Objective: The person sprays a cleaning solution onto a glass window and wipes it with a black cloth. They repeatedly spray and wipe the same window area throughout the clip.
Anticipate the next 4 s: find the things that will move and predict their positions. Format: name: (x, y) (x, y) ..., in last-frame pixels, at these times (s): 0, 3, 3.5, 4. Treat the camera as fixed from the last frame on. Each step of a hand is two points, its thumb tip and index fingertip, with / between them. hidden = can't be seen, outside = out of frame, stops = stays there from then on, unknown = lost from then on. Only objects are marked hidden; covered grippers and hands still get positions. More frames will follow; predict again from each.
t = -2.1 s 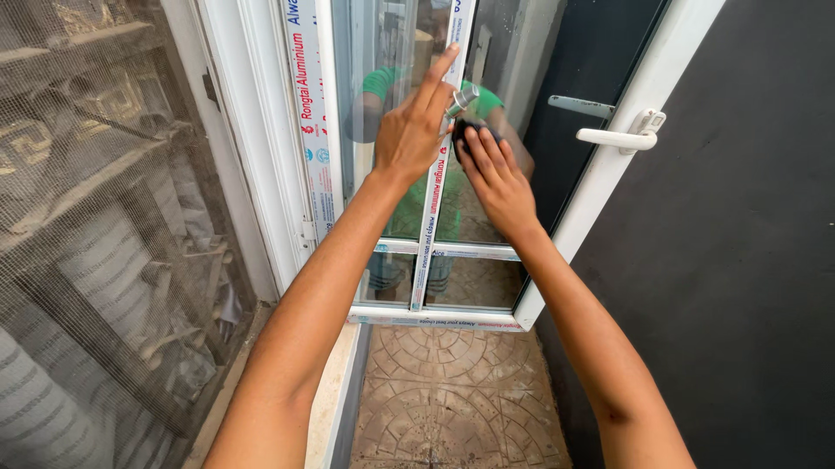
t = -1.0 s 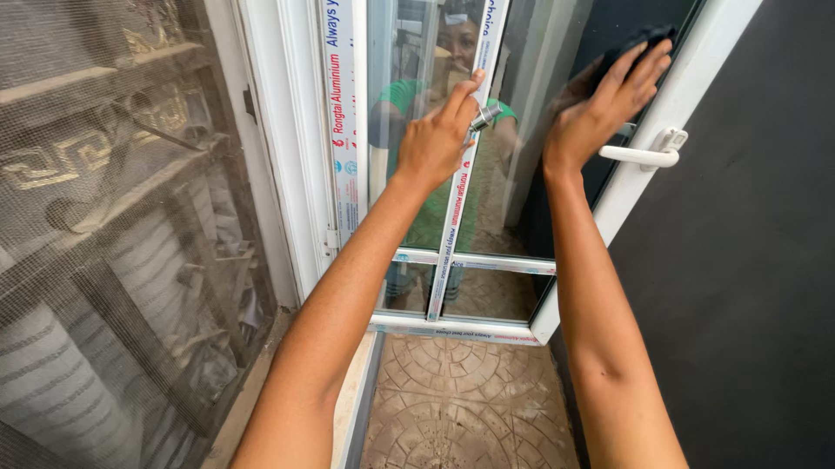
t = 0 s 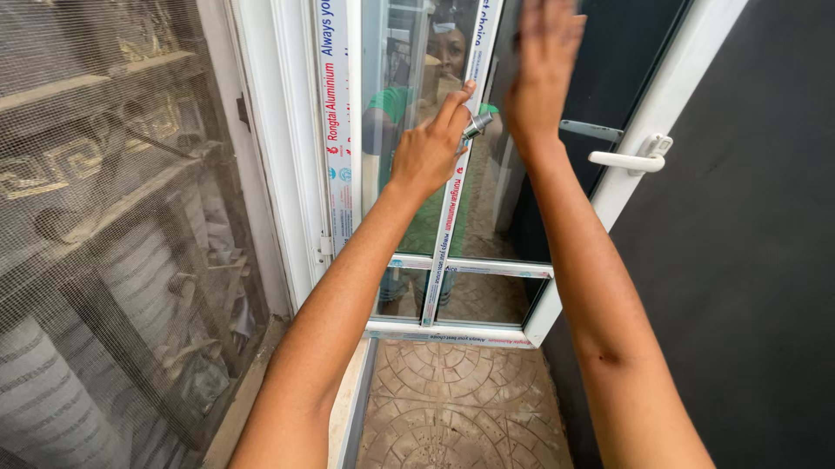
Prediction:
black cloth: hidden hidden outside (610, 21)

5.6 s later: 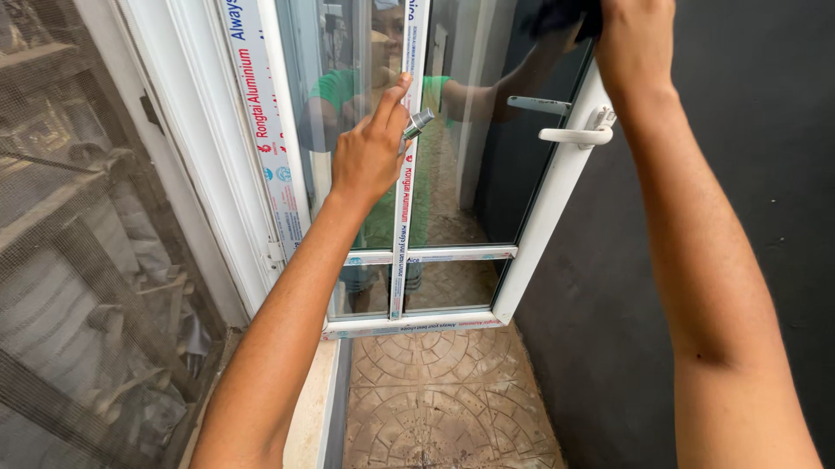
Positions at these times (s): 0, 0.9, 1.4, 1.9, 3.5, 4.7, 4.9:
black cloth: hidden (534, 139) (558, 144) (543, 155) (426, 89) (457, 80) (445, 174)
small spray bottle with silver cap: (415, 125) (419, 124) (419, 130) (421, 130) (398, 132) (406, 131) (406, 132)
left hand: (404, 140)/(401, 121) (397, 135)/(402, 124) (393, 134)/(402, 128) (395, 134)/(399, 131) (398, 157)/(388, 129) stops

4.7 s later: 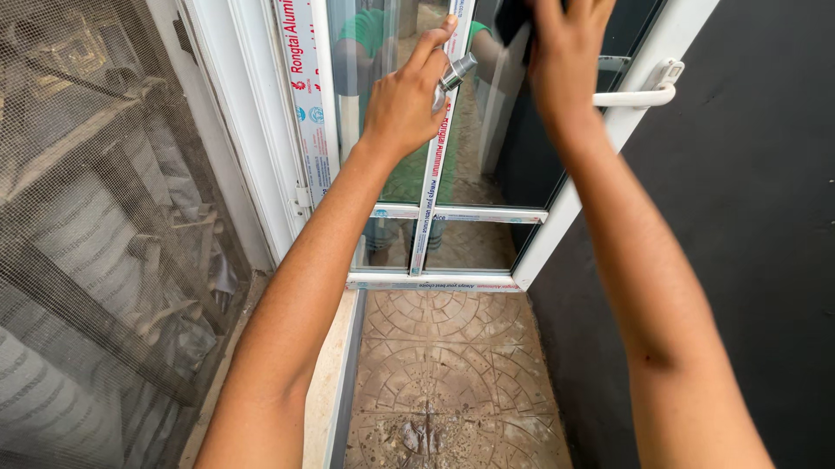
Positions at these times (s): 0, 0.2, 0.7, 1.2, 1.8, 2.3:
black cloth: (517, 18) (489, 128) (486, 209) (571, 14) (509, 193) hidden
small spray bottle with silver cap: (454, 74) (454, 76) (459, 75) (466, 78) (464, 79) (469, 86)
left hand: (440, 99)/(440, 70) (440, 101)/(440, 71) (442, 104)/(443, 73) (448, 106)/(446, 81) (443, 102)/(446, 78) (442, 104)/(449, 86)
right hand: (540, 58)/(532, 32) (492, 143)/(488, 129) (495, 192)/(481, 183) (590, 19)/outside (513, 216)/(504, 203) outside/(617, 1)

